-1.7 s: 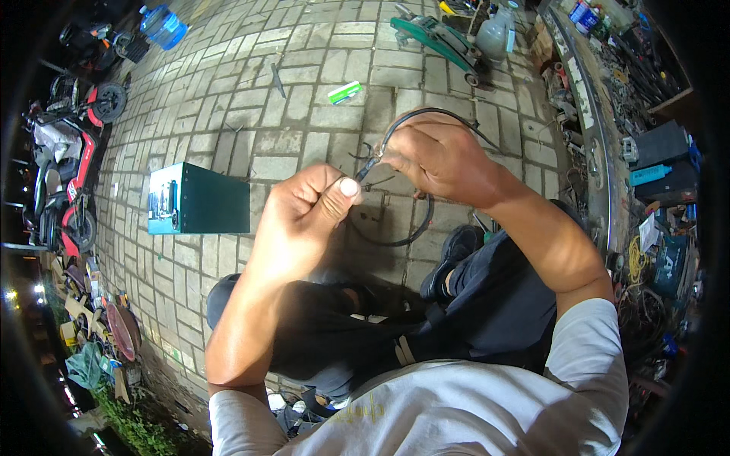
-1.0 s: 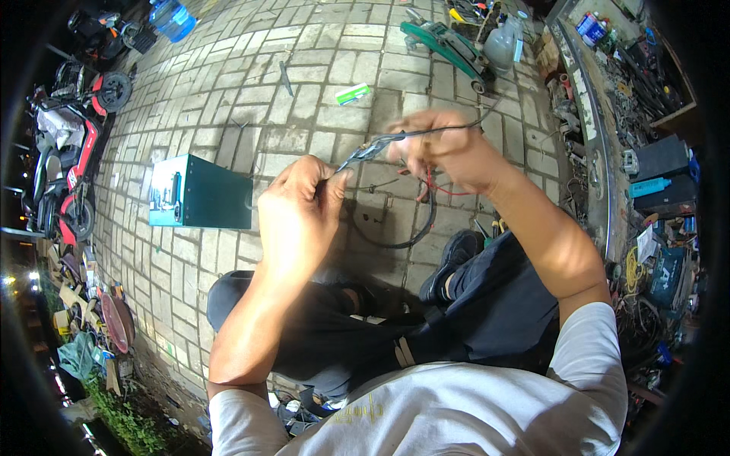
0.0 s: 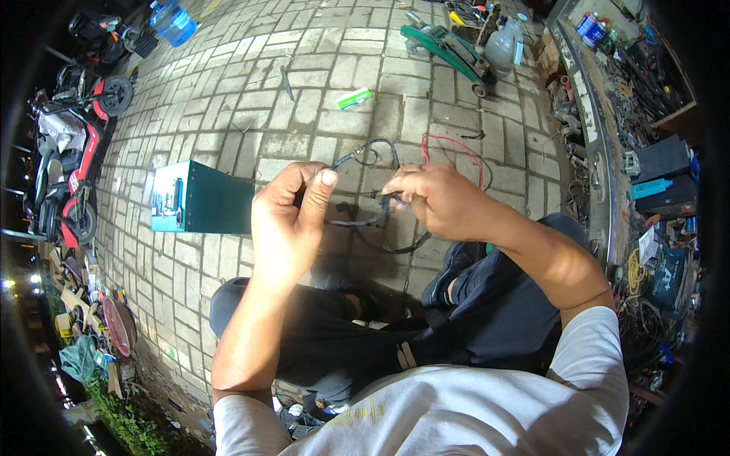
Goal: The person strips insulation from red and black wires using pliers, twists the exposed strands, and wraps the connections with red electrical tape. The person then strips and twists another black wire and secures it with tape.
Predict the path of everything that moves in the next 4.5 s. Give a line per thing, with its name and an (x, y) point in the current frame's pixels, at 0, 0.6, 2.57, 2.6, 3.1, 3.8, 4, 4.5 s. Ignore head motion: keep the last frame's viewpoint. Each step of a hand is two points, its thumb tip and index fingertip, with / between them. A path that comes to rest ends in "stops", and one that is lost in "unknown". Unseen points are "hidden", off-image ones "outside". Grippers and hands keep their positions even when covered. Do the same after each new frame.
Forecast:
thin black wire with frayed end: (340, 162) (349, 173) (380, 195) (380, 196) (375, 205) (373, 201) (373, 201) (372, 185)
curved black wire length: (396, 160) (409, 152) (416, 181) (415, 184) (418, 194) (413, 189) (407, 209) (404, 180)
left hand: (332, 176)/(329, 184) (342, 186)/(338, 186) (369, 199)/(371, 177) (369, 198)/(372, 178) (370, 215)/(367, 208) (366, 211)/(363, 191) (364, 195)/(354, 215) (385, 201)/(389, 161)
right hand: (396, 201)/(387, 191) (401, 206)/(406, 194) (390, 193)/(383, 215) (391, 195)/(383, 216) (397, 209)/(391, 217) (389, 202)/(384, 206) (392, 215)/(390, 208) (393, 189)/(374, 190)

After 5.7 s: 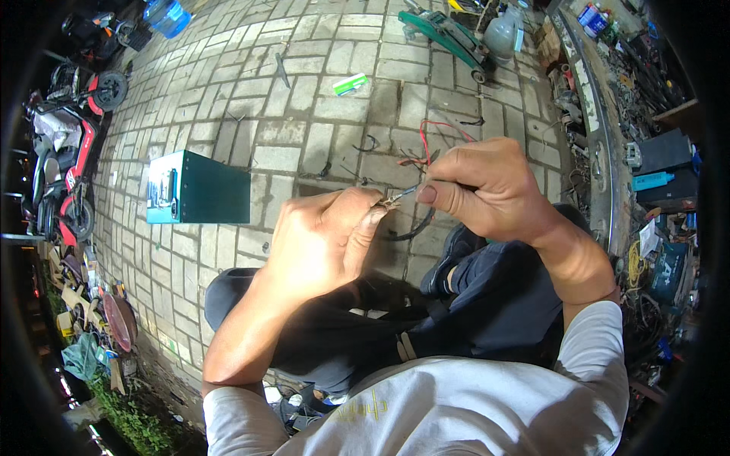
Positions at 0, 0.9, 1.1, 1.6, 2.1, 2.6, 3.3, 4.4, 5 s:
thin black wire with frayed end: (379, 205) (366, 193) (375, 192) (369, 191) (368, 216) (387, 222) (301, 156) hidden hidden
curved black wire length: (408, 192) (401, 185) (398, 182) (401, 182) (404, 215) (403, 221) (432, 158) hidden hidden
left hand: (378, 210)/(373, 204) (383, 222)/(376, 188) (393, 203)/(383, 182) (378, 210)/(372, 163) (377, 232)/(372, 207) (387, 239)/(382, 219) (363, 185)/(335, 130) (307, 121)/(308, 108) (341, 152)/(338, 153)
right hand: (418, 195)/(434, 189) (412, 194)/(405, 196) (407, 185)/(406, 198) (413, 178)/(407, 195) (407, 228)/(420, 228) (414, 226)/(440, 222) (441, 144)/(424, 194) unknown

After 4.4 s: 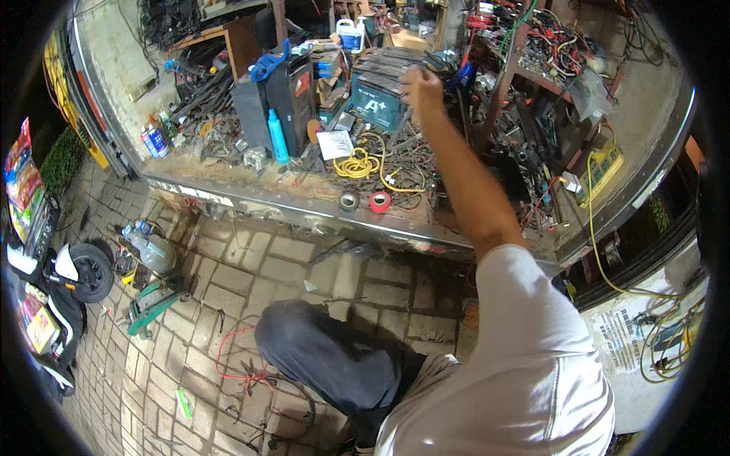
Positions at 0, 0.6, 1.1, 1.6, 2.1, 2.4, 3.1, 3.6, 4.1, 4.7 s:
yellow and black cutting pliers: hidden hidden (277, 342) (277, 342) (277, 342) (292, 316) (221, 322) outside outside outside
right hand: (409, 75)/(402, 82) (230, 432)/(223, 420) outside outside (224, 286)/(227, 280) (310, 315)/(311, 299) (241, 312)/(237, 310) (236, 453)/outside outside (249, 455)/outside

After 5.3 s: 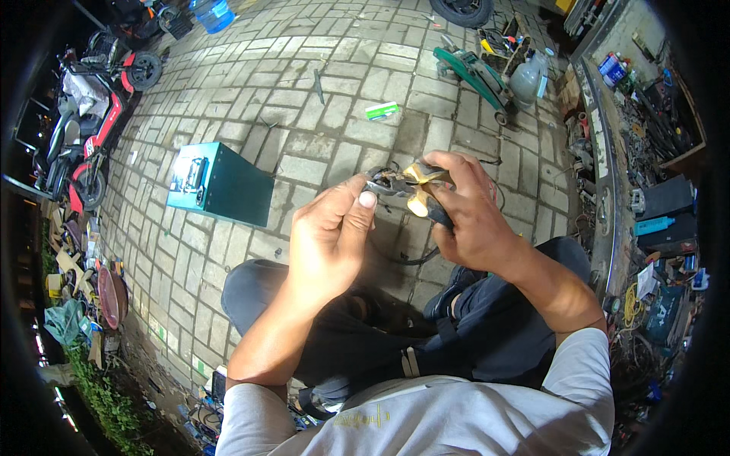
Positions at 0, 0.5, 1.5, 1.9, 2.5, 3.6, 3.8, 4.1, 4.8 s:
thin black wire with frayed end: (367, 186) (368, 186) (372, 187) (377, 194) (376, 198) (377, 207) (383, 216) (359, 285) (380, 216)
yellow and black cutting pliers: (415, 188) (411, 194) (418, 190) (420, 192) (416, 198) (418, 193) (421, 199) (423, 199) (418, 244)
left hand: (371, 198)/(373, 188) (369, 192)/(367, 216) (370, 191)/(375, 194) (378, 201)/(380, 196) (377, 206)/(375, 192) (381, 213)/(377, 214) (380, 217)/(381, 220) (380, 219)/(375, 223) (372, 218)/(365, 214)
right hand: (443, 222)/(423, 185) (438, 230)/(420, 199) (438, 219)/(431, 189) (445, 216)/(428, 186) (438, 226)/(422, 192) (435, 211)/(428, 183) (434, 212)/(421, 179) (435, 213)/(424, 183) (426, 295)/(416, 284)

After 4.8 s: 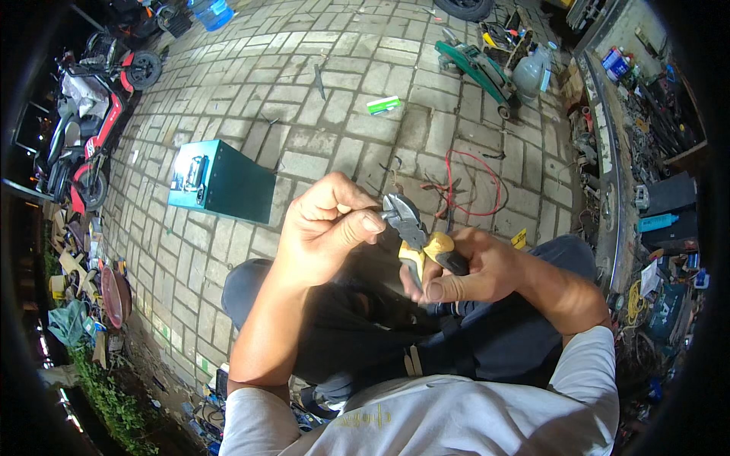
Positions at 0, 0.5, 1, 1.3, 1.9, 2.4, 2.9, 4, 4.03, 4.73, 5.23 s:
thin black wire with frayed end: (381, 214) (368, 180) (368, 197) (366, 202) (366, 217) (357, 228) (361, 194) (378, 197) (377, 197) (380, 204) (378, 205)
yellow and black cutting pliers: (420, 242) (448, 188) (437, 164) (437, 168) (436, 175) (434, 192) (426, 191) (446, 175) (446, 175) (438, 184) (437, 186)
left hand: (373, 216)/(365, 212) (361, 181)/(368, 176) (353, 193)/(374, 200) (354, 199)/(372, 206) (353, 217)/(371, 220) (345, 228)/(354, 224) (397, 208)/(362, 213) (376, 201)/(384, 211) (374, 202)/(385, 214) (376, 212)/(389, 219) (375, 212)/(390, 225)
right hand: (428, 295)/(418, 283) (453, 216)/(455, 195) (475, 150)/(478, 142) (477, 157)/(477, 147) (481, 164)/(480, 156) (466, 204)/(481, 181) (445, 218)/(454, 197) (467, 180)/(467, 169) (468, 176)/(468, 167) (463, 184)/(461, 167) (465, 185)/(462, 172)

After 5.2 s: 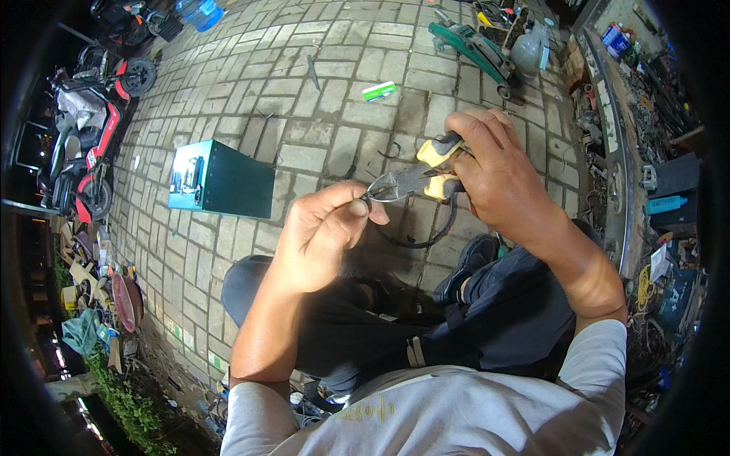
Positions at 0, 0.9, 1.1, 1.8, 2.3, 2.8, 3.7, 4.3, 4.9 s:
thin black wire with frayed end: (364, 198) (360, 167) (365, 167) (378, 187) (372, 185) (374, 137) (393, 147) (378, 169) (373, 185)
yellow and black cutting pliers: (429, 173) (416, 181) (419, 189) (433, 178) (434, 175) (429, 150) (436, 183) (445, 173) (438, 172)
left hand: (359, 206)/(378, 218) (400, 169)/(359, 194) (403, 171)/(364, 196) (383, 195)/(384, 205) (381, 197)/(377, 193) (413, 149)/(374, 166) (430, 166)/(383, 177) (398, 176)/(395, 181) (378, 191)/(385, 197)
right hand: (458, 171)/(455, 158) (415, 207)/(431, 195) (411, 216)/(438, 220) (456, 204)/(449, 177) (457, 192)/(464, 178) (435, 177)/(451, 167) (425, 218)/(428, 228) (452, 199)/(452, 178) (465, 184)/(455, 163)

